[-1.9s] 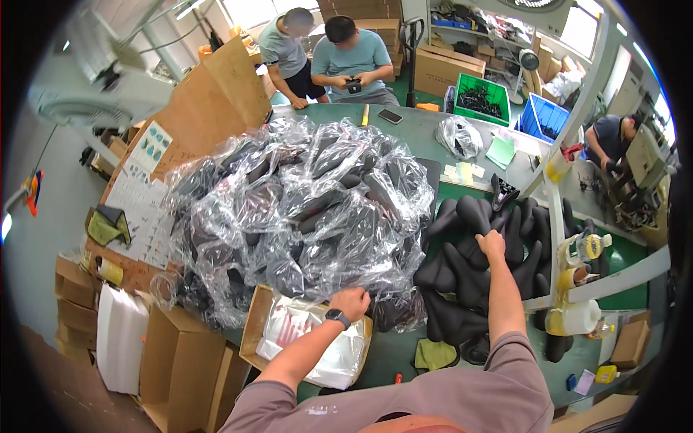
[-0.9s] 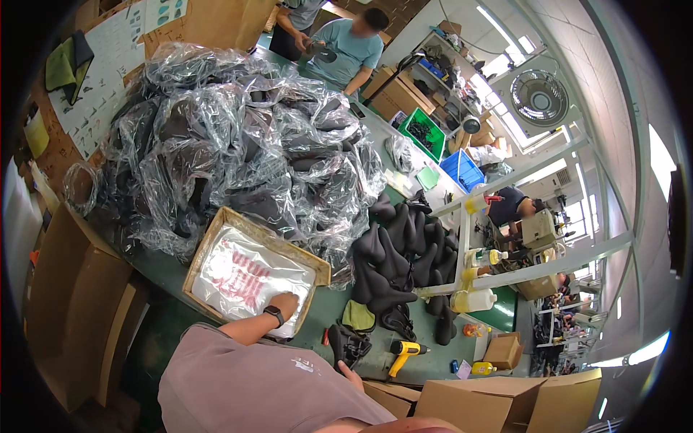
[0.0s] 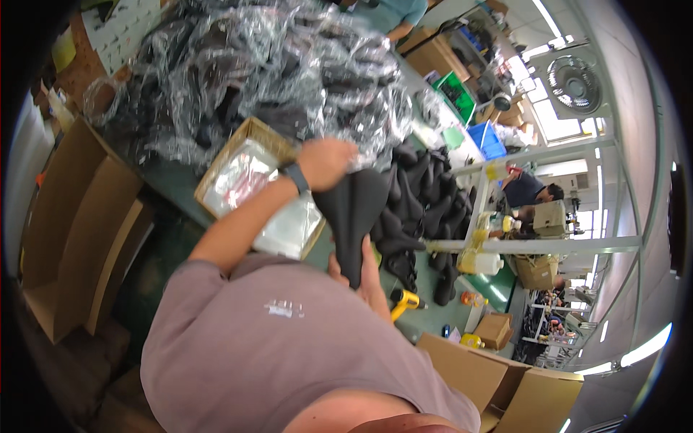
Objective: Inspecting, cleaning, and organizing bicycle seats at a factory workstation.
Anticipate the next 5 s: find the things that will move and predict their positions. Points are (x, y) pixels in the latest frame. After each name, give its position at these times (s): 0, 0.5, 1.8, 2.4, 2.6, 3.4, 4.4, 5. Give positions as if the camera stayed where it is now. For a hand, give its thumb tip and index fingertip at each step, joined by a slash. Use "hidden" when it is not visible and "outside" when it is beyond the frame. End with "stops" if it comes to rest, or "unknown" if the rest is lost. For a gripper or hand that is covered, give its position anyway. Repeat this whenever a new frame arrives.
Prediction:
black bicycle seat: (352, 211) (347, 218) (279, 209) (358, 180) (337, 118) hidden hidden hidden
black bicycle seat: (374, 221) (374, 221) (374, 221) (374, 221) (374, 221) (388, 224) (341, 262) (315, 292)
clear plastic bag: hidden (253, 193) (257, 187) (342, 173) (320, 114) hidden hidden hidden
left hand: (353, 160)/(353, 151) (307, 220)/(301, 214) (257, 177)/(257, 181) (311, 204)/(313, 205) (329, 113)/(330, 112) (333, 219)/(338, 209) (311, 276)/(319, 257) (293, 226)/(288, 227)
right hand: (373, 233)/(338, 260) (372, 244)/(328, 247) (283, 240)/(303, 212) (341, 220)/(359, 204) (347, 209)/(360, 191) (390, 225)/(405, 223) (330, 268)/(344, 262) (305, 312)/(329, 307)

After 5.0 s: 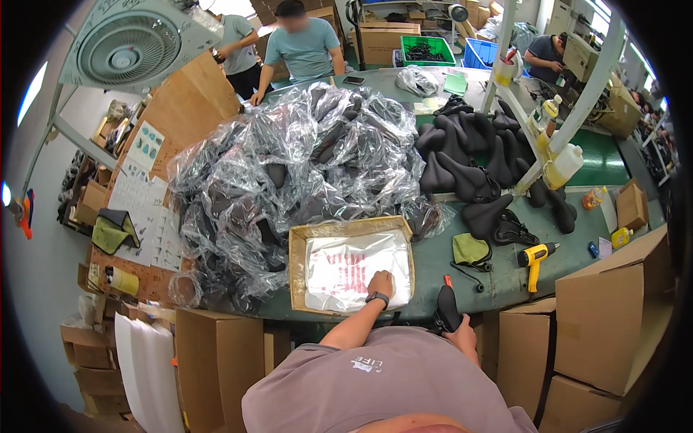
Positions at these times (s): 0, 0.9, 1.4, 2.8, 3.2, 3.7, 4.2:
black bicycle seat: (446, 311) (457, 279) (453, 277) (403, 303) (406, 314) (407, 316) (413, 305)
left hand: (390, 273)/(388, 276) (395, 273)/(395, 274) (384, 269)/(382, 267) (374, 303)/(386, 288) (380, 315)/(390, 295) (387, 317)/(385, 296) (402, 310)/(396, 280)
right hand: (444, 334)/(465, 316) (474, 302)/(439, 297) (482, 308)/(431, 308) (443, 303)/(419, 330) (437, 311)/(429, 339) (433, 314)/(432, 347) (439, 309)/(431, 337)

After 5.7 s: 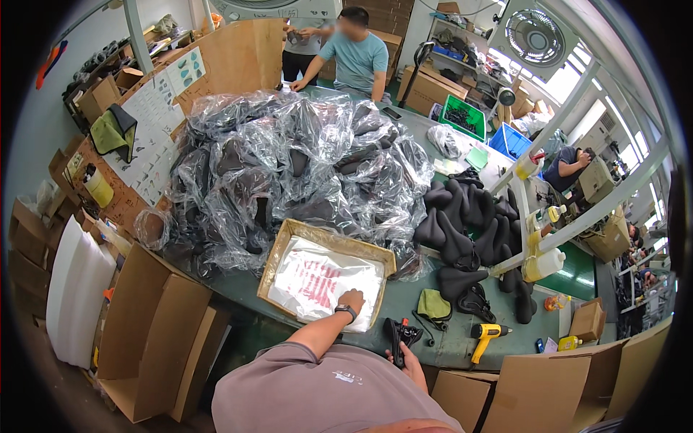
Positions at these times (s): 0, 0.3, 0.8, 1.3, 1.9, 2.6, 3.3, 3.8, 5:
black bicycle seat: (400, 339) (412, 328) (355, 279) (378, 272) (365, 225) hidden hidden hidden hidden
black bicycle seat: (430, 231) (430, 231) (430, 231) (430, 231) (430, 231) (430, 231) (459, 279) (423, 266) (418, 344)
clear plastic bag: (323, 281) (323, 282) (309, 277) (317, 281) (366, 219) hidden hidden hidden hidden
left hand: (365, 300)/(360, 298) (352, 286)/(349, 293) (338, 292)/(333, 291) (271, 256)/(276, 259) (361, 271)/(363, 254) (337, 232)/(333, 212) (420, 288)/(429, 249) (412, 308)/(405, 271) (362, 292)/(361, 293)
right hand: (402, 343)/(392, 348) (407, 343)/(407, 342) (366, 305)/(360, 297) (380, 317)/(369, 302) (365, 296)/(379, 261) (435, 242)/(439, 226) (471, 284)/(477, 265) (426, 300)/(410, 287) (405, 362)/(414, 363)

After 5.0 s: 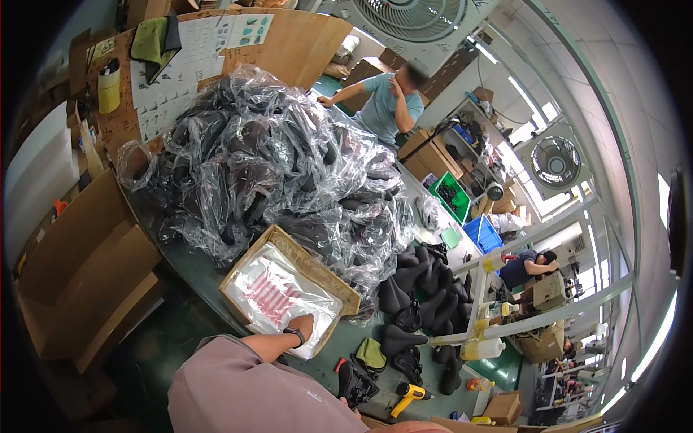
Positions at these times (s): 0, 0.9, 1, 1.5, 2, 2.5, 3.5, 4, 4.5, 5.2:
black bicycle seat: (355, 384) (326, 305) (339, 306) (361, 323) (377, 196) hidden hidden hidden hidden hidden
black bicycle seat: (392, 297) (392, 297) (392, 297) (392, 297) (392, 297) (392, 297) (379, 325) (339, 323) (337, 317) (328, 392)
clear plastic bag: (281, 299) (264, 302) (278, 299) (355, 325) (376, 198) hidden hidden hidden hidden hidden
left hand: (314, 320)/(311, 320) (288, 315)/(297, 317) (249, 280)/(256, 280) (349, 378)/(347, 377) (357, 208)/(359, 211) (325, 308)/(328, 301) (375, 329)/(376, 365) (329, 331)/(353, 364) (331, 332)/(339, 359) (311, 328)/(305, 327)
right hand: (339, 397)/(345, 400) (337, 325)/(320, 331) (349, 331)/(329, 336) (353, 349)/(362, 340) (368, 334)/(381, 318) (391, 312)/(392, 316) (429, 321)/(439, 309) (407, 280)/(433, 267) (339, 360)/(384, 342) (321, 393)/(323, 392)

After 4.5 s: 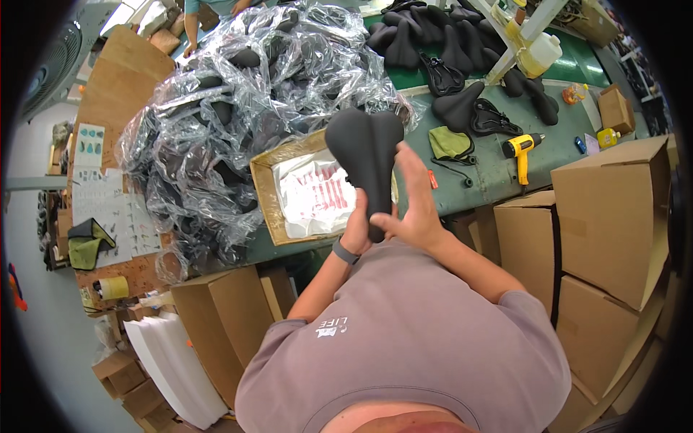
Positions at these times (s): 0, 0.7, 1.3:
black bicycle seat: (367, 157) (449, 212) (414, 176)
left hand: (357, 188)/(392, 201) (376, 178)/(373, 182) (342, 183)/(346, 185)
right hand: (373, 217)/(396, 157) (437, 227)/(441, 222) (413, 206)/(413, 194)

